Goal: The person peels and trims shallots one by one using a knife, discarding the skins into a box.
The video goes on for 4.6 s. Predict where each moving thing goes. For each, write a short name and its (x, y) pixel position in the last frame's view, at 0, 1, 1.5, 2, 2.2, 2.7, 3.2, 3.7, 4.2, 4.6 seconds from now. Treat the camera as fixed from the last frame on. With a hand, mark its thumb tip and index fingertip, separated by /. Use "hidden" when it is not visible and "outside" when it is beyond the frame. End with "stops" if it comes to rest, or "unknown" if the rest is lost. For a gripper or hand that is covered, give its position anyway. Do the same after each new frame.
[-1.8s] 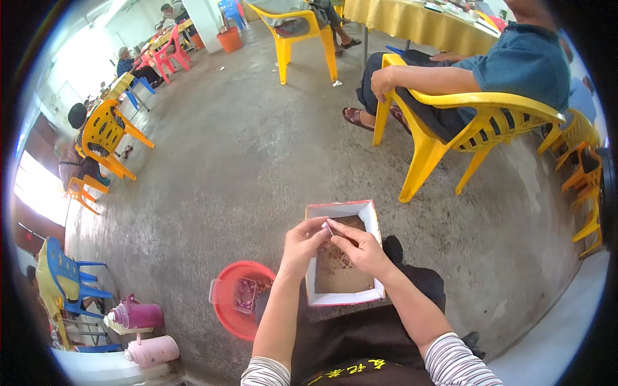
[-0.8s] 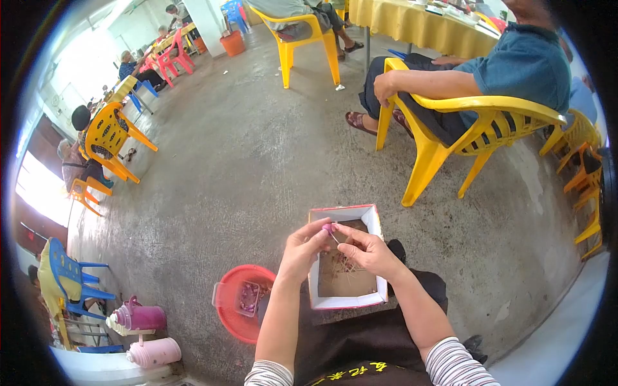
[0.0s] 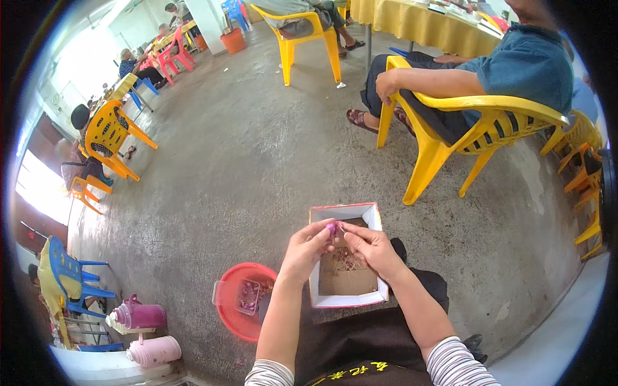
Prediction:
small knife with brown handle: (345, 234) (360, 254) (368, 263) (375, 254) (379, 249) (389, 236) (375, 248) (366, 256) (359, 261) (376, 262)
purple shallot: (331, 229) (334, 233) (342, 230) (336, 234) (332, 232) (234, 258) hidden hidden hidden hidden
purple shallot: hidden hidden hidden hidden hidden hidden hidden hidden (298, 243) (347, 223)
left hand: (328, 230)/(333, 220) (335, 233)/(339, 234) (337, 234)/(340, 233) (338, 233)/(342, 234) (332, 235)/(333, 230) (230, 257)/(232, 249) (254, 309)/(255, 306) (247, 305)/(249, 304) (296, 250)/(295, 238) (344, 225)/(347, 217)
right hand: (348, 237)/(340, 224) (341, 242)/(334, 229) (351, 233)/(342, 230) (345, 242)/(338, 229) (340, 241)/(335, 227) (394, 172)/(380, 161) (334, 256)/(336, 249) (340, 261)/(340, 260) (337, 248)/(338, 244) (354, 234)/(352, 220)

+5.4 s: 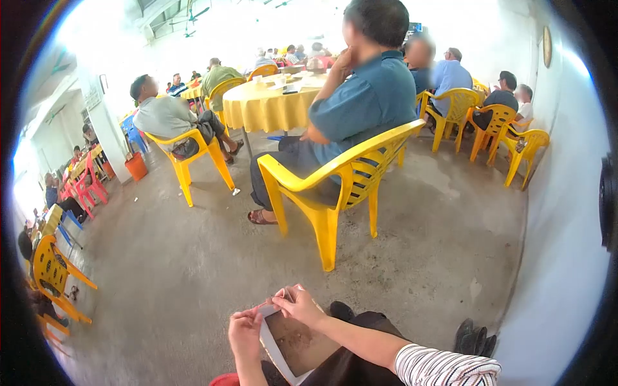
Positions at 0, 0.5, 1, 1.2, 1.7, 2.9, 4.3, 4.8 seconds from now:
small knife with brown handle: (290, 296) (298, 332) (280, 312) (266, 316) hidden (264, 321) (266, 319) (278, 323)
left hand: (244, 316)/(245, 311) (267, 313)/(267, 310) (255, 315)/(254, 307) (252, 315)/(251, 309) (264, 320)/(263, 312) (256, 315)/(257, 311) stops
right hand: (274, 299)/(275, 302) (270, 311)/(271, 313) (274, 313)/(273, 305) (270, 320)/(262, 303) (273, 325)/(264, 309) (268, 322)/(260, 308) (269, 323)/(261, 310) (268, 315)/(261, 310)

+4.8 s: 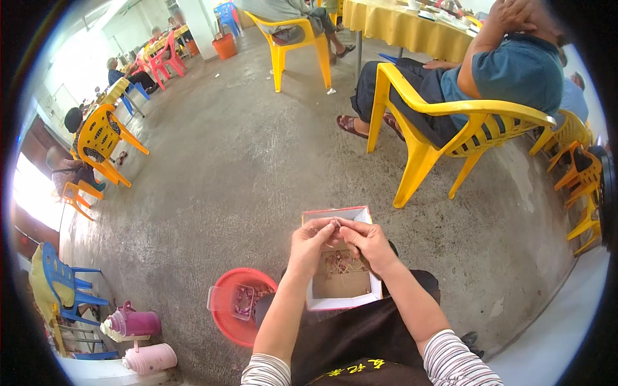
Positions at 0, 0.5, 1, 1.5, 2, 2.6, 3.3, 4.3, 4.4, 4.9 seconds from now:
small knife with brown handle: (350, 245) (339, 230) (359, 253) (337, 231) (337, 231) (337, 234) (360, 254) (343, 235) (341, 235) (346, 231)

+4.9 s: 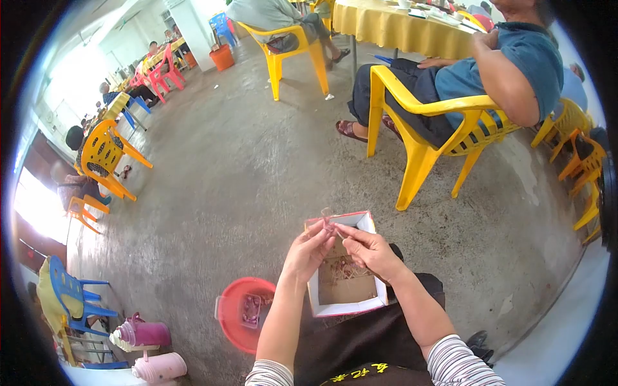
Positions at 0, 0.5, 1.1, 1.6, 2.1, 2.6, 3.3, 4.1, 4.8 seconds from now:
small knife with brown handle: (342, 238) (337, 240) (336, 239) (343, 235) (336, 238) (359, 260) (358, 257) (334, 244) (354, 263)
left hand: (323, 229)/(326, 222) (331, 237)/(334, 232) (327, 234)/(328, 226) (324, 231)/(327, 224) (326, 232)/(329, 225) (325, 233)/(327, 225) stops
right hand: (346, 243)/(338, 227) (341, 247)/(336, 230) (341, 247)/(336, 228) (348, 240)/(341, 226) (339, 245)/(334, 228) (345, 241)/(335, 228) (345, 242)/(336, 229) (336, 251)/(333, 230) (339, 243)/(329, 231)

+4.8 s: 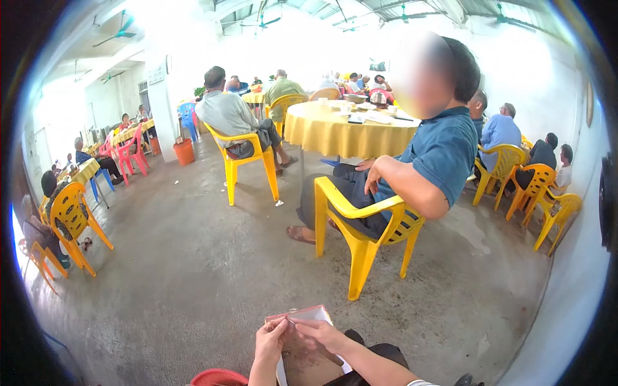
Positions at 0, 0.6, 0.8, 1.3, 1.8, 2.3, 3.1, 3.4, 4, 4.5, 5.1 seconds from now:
small knife with brown handle: (314, 342) (303, 319) (298, 322) (296, 327) (305, 317) (294, 323) (297, 318) hidden hidden hidden (321, 333)
left hand: (283, 321)/(285, 318) (276, 317)/(282, 317) (274, 316)/(280, 314) (289, 325)/(291, 326) (275, 318)/(280, 316) (283, 318)/(284, 316) (285, 319)/(285, 317) (276, 315)/(278, 314) outside outside/(221, 385) (289, 316)/(288, 309)
right hand: (299, 327)/(290, 319) (307, 318)/(304, 322) (304, 326)/(296, 319) (299, 330)/(291, 319) (304, 321)/(301, 313) (299, 329)/(294, 315) (298, 323)/(293, 312) (308, 318)/(302, 309) (303, 342)/(298, 335) (300, 344)/(299, 337) (310, 321)/(301, 310)

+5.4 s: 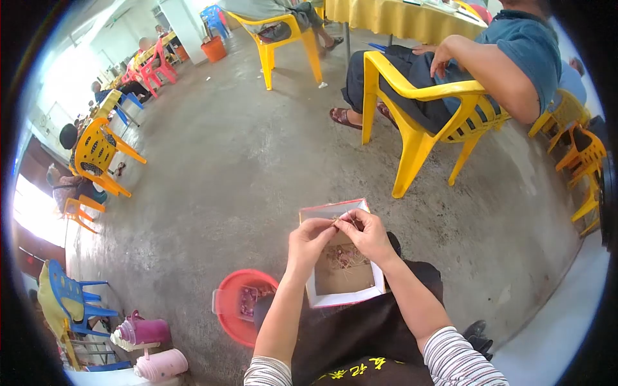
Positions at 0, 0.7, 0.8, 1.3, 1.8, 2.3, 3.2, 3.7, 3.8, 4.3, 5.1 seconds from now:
small knife with brown handle: (346, 222) (353, 216) (347, 214) (342, 221) (334, 233) (334, 233) (331, 233) (333, 233) (333, 231) (353, 248) (356, 251)
purple shallot: (335, 223) (329, 220) (319, 222) (317, 217) (326, 225) (328, 228) (322, 225) stops
left hand: (332, 230)/(330, 222) (325, 233)/(326, 218) (316, 229)/(316, 212) (322, 222)/(322, 210) (327, 227)/(330, 221) (328, 230)/(332, 225) (318, 224)/(320, 213) (320, 226)/(321, 214) (320, 226)/(321, 214) (319, 225)/(319, 212) (320, 228)/(320, 219)
right hand: (340, 224)/(342, 221) (349, 217)/(351, 216) (350, 217)/(351, 221) (338, 229)/(337, 214) (339, 243)/(333, 221) (334, 238)/(329, 221) (334, 241)/(329, 221) (335, 240)/(327, 223) (336, 237)/(329, 223) (340, 229)/(333, 214) (341, 233)/(330, 220)

